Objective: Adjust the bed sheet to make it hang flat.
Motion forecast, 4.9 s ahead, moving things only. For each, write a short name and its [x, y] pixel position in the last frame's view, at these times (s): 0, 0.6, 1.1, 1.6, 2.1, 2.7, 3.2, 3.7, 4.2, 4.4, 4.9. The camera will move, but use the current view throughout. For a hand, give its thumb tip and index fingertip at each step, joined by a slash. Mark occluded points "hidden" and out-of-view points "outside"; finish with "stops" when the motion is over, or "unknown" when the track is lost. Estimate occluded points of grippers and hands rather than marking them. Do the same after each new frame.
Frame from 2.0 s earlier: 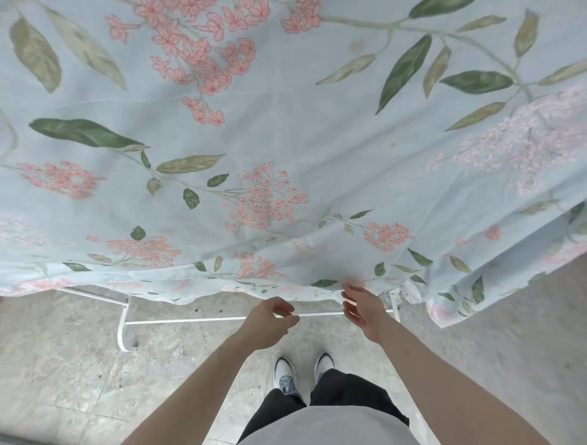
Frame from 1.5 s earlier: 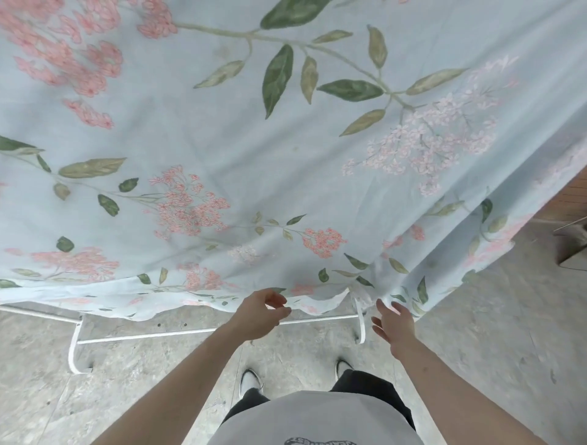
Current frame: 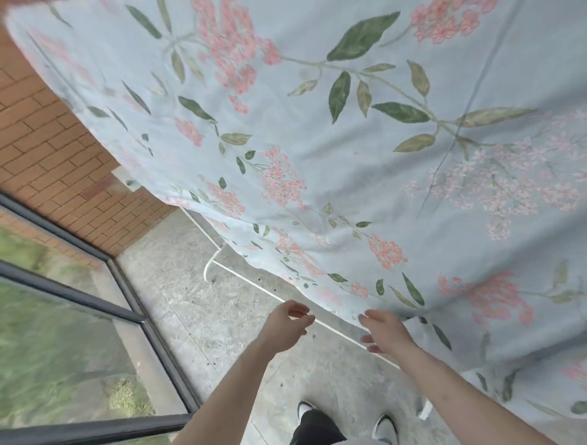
light blue floral bed sheet: [312, 156] [312, 156] [312, 156] [312, 156] [312, 156] [226, 155] [219, 150] [226, 162] [233, 175] [232, 176] [208, 146]
left hand: [312, 315]/[308, 311] [187, 289]/[186, 286] [151, 258]/[150, 257] [148, 226]/[149, 227] [144, 203]/[145, 205] [170, 198]/[176, 199] [170, 194]/[168, 199] [183, 198]/[181, 204] [194, 209]/[191, 215] [194, 212]/[192, 217] [147, 190]/[144, 187]
right hand: [360, 316]/[362, 313] [243, 263]/[252, 254] [197, 230]/[207, 224] [190, 211]/[200, 209] [195, 207]/[208, 214] [211, 212]/[215, 217] [216, 215]/[215, 218] [229, 219]/[226, 222] [238, 231]/[234, 234] [239, 237]/[236, 240] [190, 211]/[198, 209]

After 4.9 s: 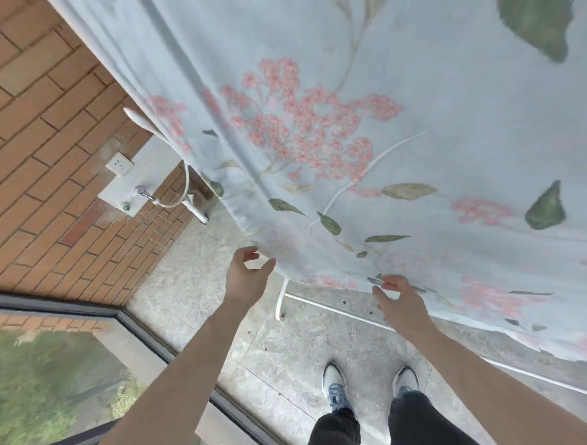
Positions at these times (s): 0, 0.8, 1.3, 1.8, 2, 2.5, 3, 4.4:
light blue floral bed sheet: [376, 156] [455, 133] [479, 128] [493, 119] [502, 113] [518, 110] stops
left hand: [274, 259]/[258, 250] [122, 86]/[127, 125] outside/[43, 9] outside outside [209, 162]/[188, 135] [366, 300]/[357, 281] outside
right hand: [373, 287]/[379, 278] [357, 256]/[362, 236] [351, 249]/[355, 225] [364, 242]/[369, 216] [370, 257]/[374, 231] [406, 271]/[410, 248] [491, 324]/[491, 300] outside

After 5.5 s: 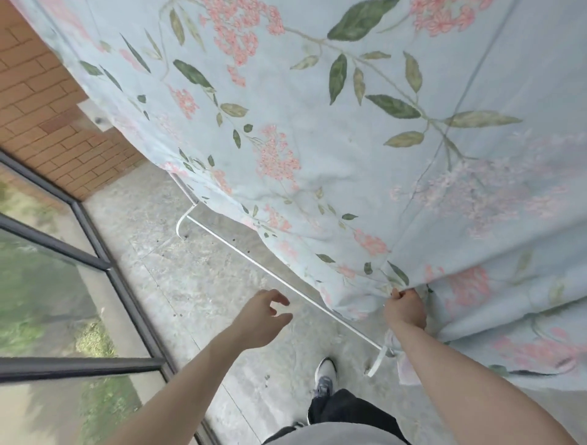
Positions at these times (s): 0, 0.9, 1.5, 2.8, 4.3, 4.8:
light blue floral bed sheet: [321, 156] [342, 157] [364, 166] [254, 118] [215, 140] [220, 154]
left hand: [291, 311]/[289, 301] [366, 354]/[359, 340] [391, 344]/[379, 331] [153, 251]/[151, 248] [189, 182]/[189, 186] [191, 187]/[193, 194]
right hand: [397, 294]/[395, 299] [428, 332]/[432, 345] [466, 354]/[467, 366] [230, 230]/[240, 232] [244, 205]/[249, 210] [251, 216]/[249, 220]

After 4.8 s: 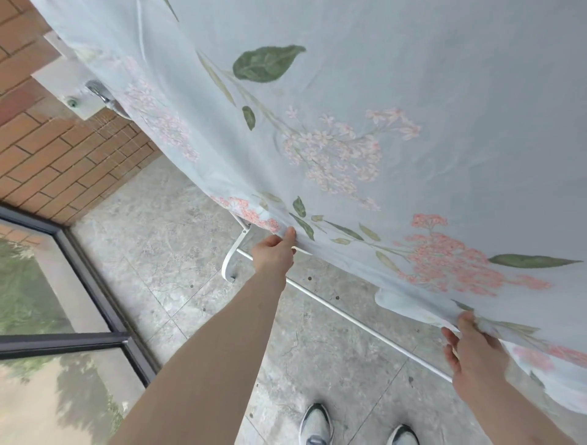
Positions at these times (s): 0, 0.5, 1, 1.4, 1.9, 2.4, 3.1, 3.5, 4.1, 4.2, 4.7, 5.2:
light blue floral bed sheet: [376, 156] [380, 170] [395, 114] [395, 114] outside outside [476, 84] stops
left hand: [290, 228]/[292, 242] [303, 240]/[300, 252] [261, 251]/[257, 255] outside unknown
right hand: [466, 307]/[467, 318] [458, 322]/[458, 334] [408, 351]/[414, 346] [327, 213]/[341, 171] unknown

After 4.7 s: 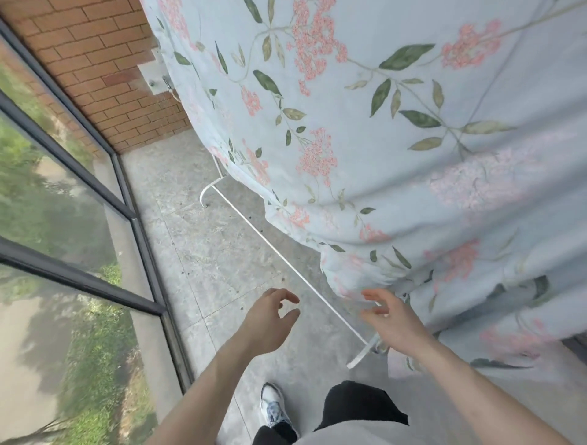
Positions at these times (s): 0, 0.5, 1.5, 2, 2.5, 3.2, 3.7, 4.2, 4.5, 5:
light blue floral bed sheet: [367, 147] [367, 147] [367, 147] [423, 227] [407, 231] [417, 200] [388, 204] [356, 227] [342, 243] [330, 243]
left hand: [298, 306]/[299, 300] [394, 358]/[391, 349] outside outside outside outside outside outside outside outside
right hand: [362, 309]/[361, 292] [440, 349]/[426, 330] outside outside outside outside outside unknown

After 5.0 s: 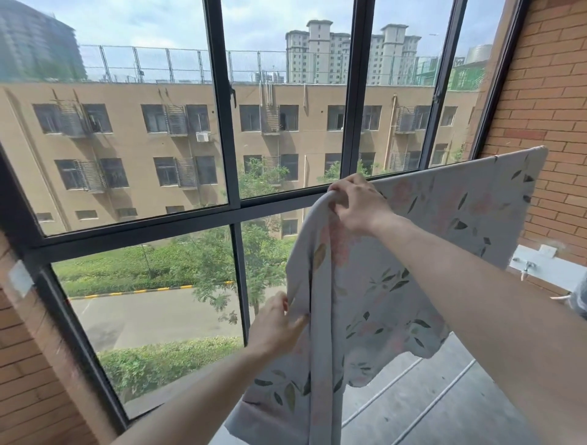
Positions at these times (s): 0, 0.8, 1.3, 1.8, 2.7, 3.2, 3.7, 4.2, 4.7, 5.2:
light blue floral bed sheet: [376, 280] [357, 288] [368, 289] [364, 296] [379, 246] [379, 246] [379, 246] [379, 246] [430, 235] [437, 229]
left hand: [307, 309]/[295, 304] [254, 236]/[259, 241] [292, 246]/[295, 243] [280, 227]/[281, 238] [448, 273]/[452, 265] [526, 255]/[527, 246] [532, 198]/[531, 192] [543, 160]/[533, 144] [532, 161]/[519, 153] [528, 155]/[518, 156]
right hand: [334, 203]/[331, 189] [332, 205]/[332, 190] [318, 200]/[330, 190] [312, 199]/[324, 191] [542, 292]/[538, 270] outside outside outside [571, 155]/[565, 154] [557, 145]/[555, 147]

